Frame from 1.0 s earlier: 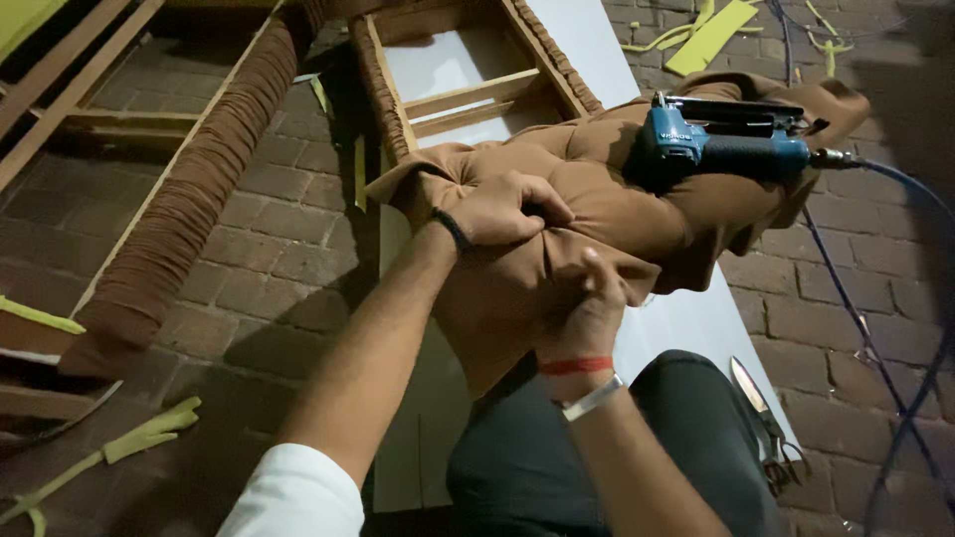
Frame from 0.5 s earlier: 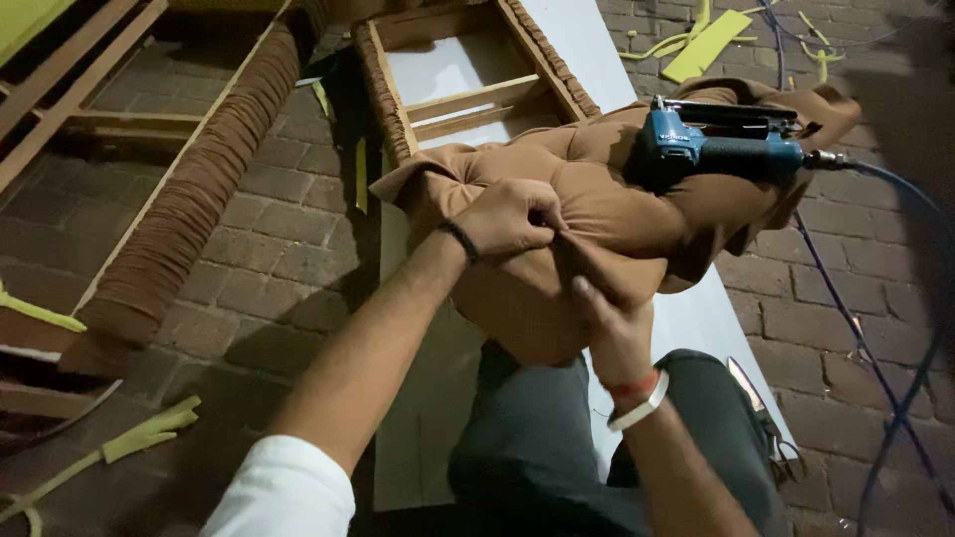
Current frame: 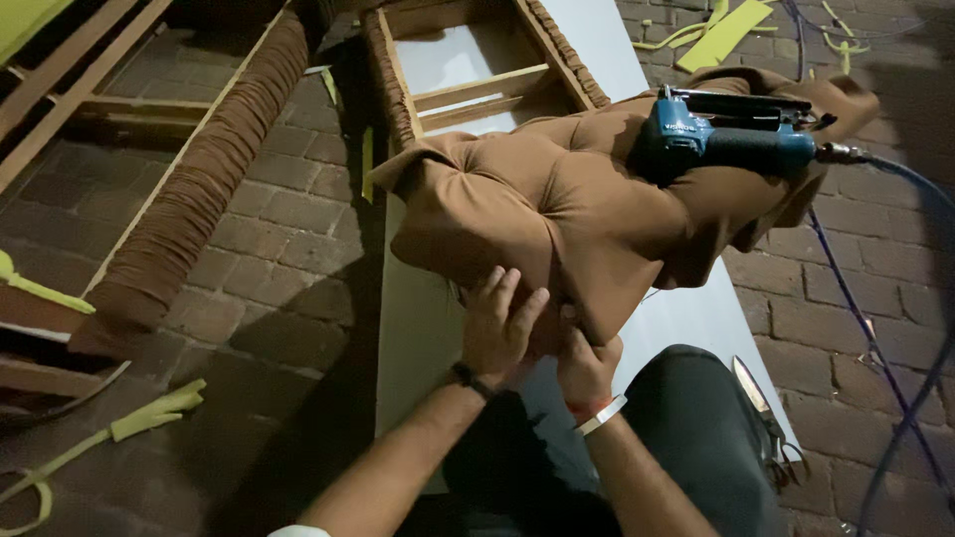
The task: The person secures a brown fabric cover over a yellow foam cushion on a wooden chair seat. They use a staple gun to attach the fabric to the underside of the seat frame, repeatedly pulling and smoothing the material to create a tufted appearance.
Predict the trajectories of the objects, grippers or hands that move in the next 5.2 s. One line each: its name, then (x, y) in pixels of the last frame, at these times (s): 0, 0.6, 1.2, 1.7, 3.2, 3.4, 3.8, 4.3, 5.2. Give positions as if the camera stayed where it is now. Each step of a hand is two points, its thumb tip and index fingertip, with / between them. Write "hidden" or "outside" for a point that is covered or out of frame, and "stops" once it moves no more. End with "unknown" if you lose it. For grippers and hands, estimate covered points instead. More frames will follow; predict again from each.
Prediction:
blue pneumatic staple gun: (724, 139) (724, 139) (724, 139) (724, 139) (724, 139) (724, 139) (697, 127) (603, 330) (758, 329)
left hand: (537, 305)/(548, 285) (529, 338)/(541, 323) (525, 276)/(540, 289) (515, 276)/(530, 284) (499, 264)/(497, 207) (497, 260)/(498, 212) (492, 262)/(497, 212) (488, 265)/(495, 215) (557, 248)/(537, 188)
right hand: (571, 320)/(569, 304) (548, 328)/(541, 327) (540, 336)/(541, 314) (548, 318)/(539, 315) (525, 328)/(516, 323) (643, 248)/(646, 232) (673, 170)/(677, 112) (597, 356)/(565, 297) (729, 320)/(717, 322)

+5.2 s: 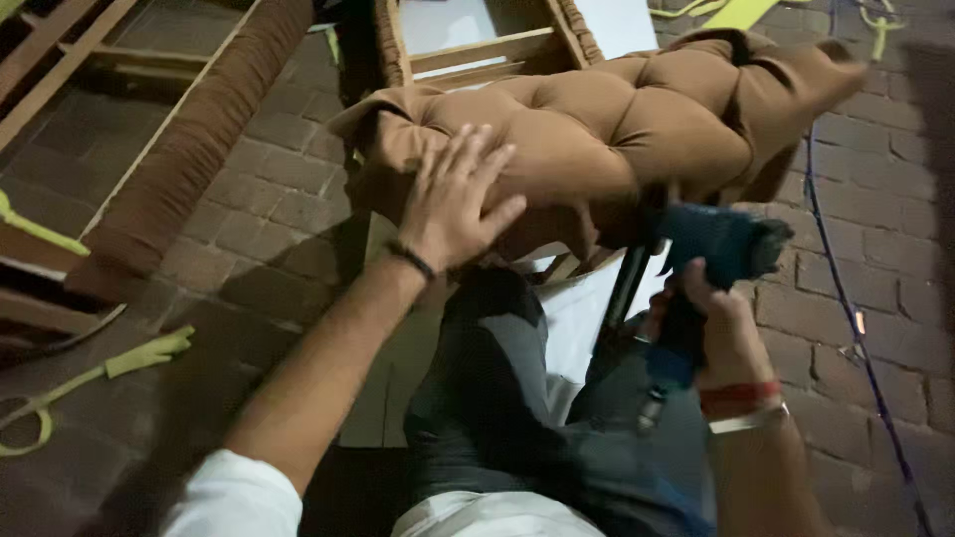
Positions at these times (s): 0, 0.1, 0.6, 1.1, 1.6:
blue pneumatic staple gun: (694, 283) (688, 286) (601, 274) (596, 267) (708, 269)
left hand: (524, 205)/(509, 144) (556, 172)/(556, 130) (589, 197)/(617, 148) (579, 221)/(609, 143) (577, 192)/(608, 140)
right hand: (688, 284)/(679, 287) (695, 270)/(676, 290) (582, 263)/(576, 263) (578, 251)/(585, 247) (669, 311)/(710, 280)

